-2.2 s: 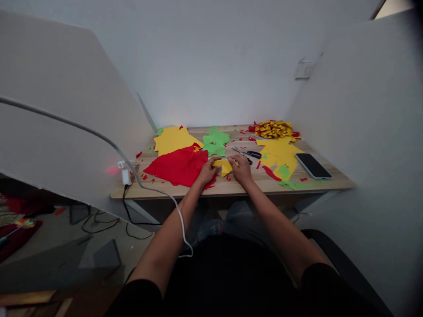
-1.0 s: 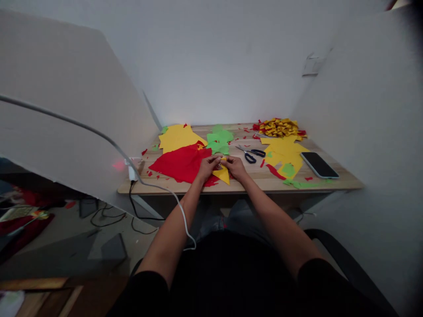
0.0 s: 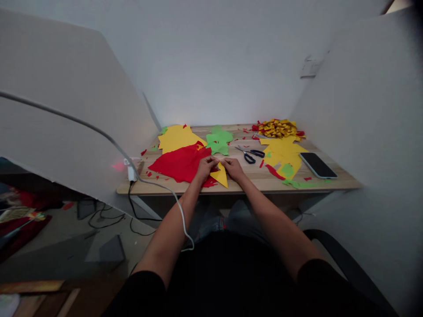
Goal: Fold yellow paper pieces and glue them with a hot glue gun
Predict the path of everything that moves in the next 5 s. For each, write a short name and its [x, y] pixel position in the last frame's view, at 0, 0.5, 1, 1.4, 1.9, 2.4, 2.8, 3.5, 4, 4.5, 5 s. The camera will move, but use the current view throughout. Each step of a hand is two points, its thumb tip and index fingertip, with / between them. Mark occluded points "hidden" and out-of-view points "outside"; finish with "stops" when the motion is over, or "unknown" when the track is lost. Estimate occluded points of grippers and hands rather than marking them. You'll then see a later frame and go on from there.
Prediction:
small folded yellow paper: [221, 174] [221, 174] [220, 171] [225, 166] [222, 165] [223, 162] [226, 160] [226, 155] [218, 153] [216, 156] [217, 159]
right hand: [218, 161]/[221, 168] [216, 166]/[218, 170] [215, 166]/[218, 170] [224, 165]/[227, 171] [223, 167]/[222, 165] [229, 161]/[224, 160] [230, 158]/[229, 154] [221, 164]/[229, 166] [225, 160]/[229, 164] [225, 156]/[228, 163] [224, 159]/[225, 164]

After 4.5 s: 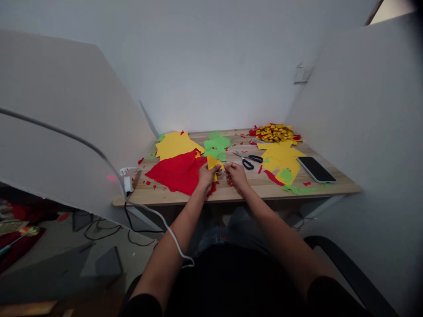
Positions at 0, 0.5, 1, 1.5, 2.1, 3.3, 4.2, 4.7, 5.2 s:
small folded yellow paper: [213, 164] [215, 166] [218, 167] [227, 175] [228, 178] [221, 166] [228, 174] stops
left hand: [223, 164]/[217, 164] [224, 167]/[219, 165] [218, 162]/[220, 166] [226, 167]/[227, 172] [229, 172]/[230, 171] [220, 165]/[221, 165] [225, 169]/[225, 169] [221, 166]/[222, 165] [222, 166]/[223, 167]

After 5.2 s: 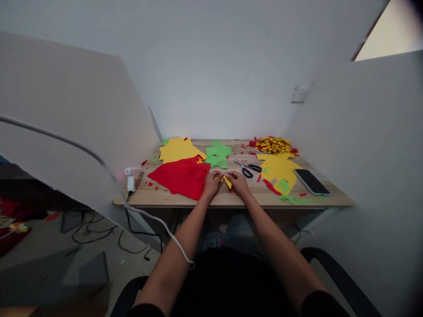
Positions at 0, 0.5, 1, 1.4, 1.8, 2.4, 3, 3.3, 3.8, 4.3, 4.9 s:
left hand: [224, 172]/[224, 173] [225, 172]/[225, 175] [224, 172]/[224, 175] [224, 172]/[224, 174] [225, 172]/[224, 174] [224, 172]/[223, 172] [226, 173]/[226, 175] [229, 173]/[226, 178] [225, 183]/[227, 182] [222, 186]/[227, 182] [222, 188]/[230, 182]
right hand: [226, 172]/[225, 171] [227, 173]/[226, 174] [227, 172]/[226, 173] [227, 172]/[226, 172] [226, 172]/[226, 174] [227, 173]/[227, 173] [226, 172]/[229, 178] [226, 174]/[229, 178] [229, 179]/[231, 179] [230, 178]/[231, 179] [234, 177]/[234, 178]

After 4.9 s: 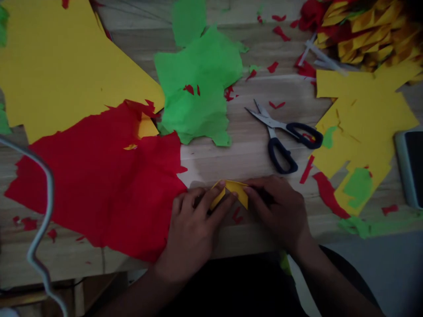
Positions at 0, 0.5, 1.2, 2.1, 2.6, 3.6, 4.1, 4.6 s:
small folded yellow paper: [232, 191] [233, 191] [222, 194] [226, 190] [229, 192] [215, 196] [234, 198] [222, 183]
left hand: [215, 212]/[235, 195] [216, 212]/[234, 195] [214, 216]/[233, 196] [215, 217]/[230, 198] [216, 217]/[227, 196] [212, 212]/[226, 193] [220, 201]/[227, 195] [236, 196]/[233, 163]
right hand: [247, 187]/[244, 188] [251, 196]/[247, 178] [242, 193]/[230, 191] [241, 203]/[227, 192] [248, 207]/[239, 192] [233, 199]/[222, 187] [246, 202]/[245, 196] [226, 186]/[227, 183]

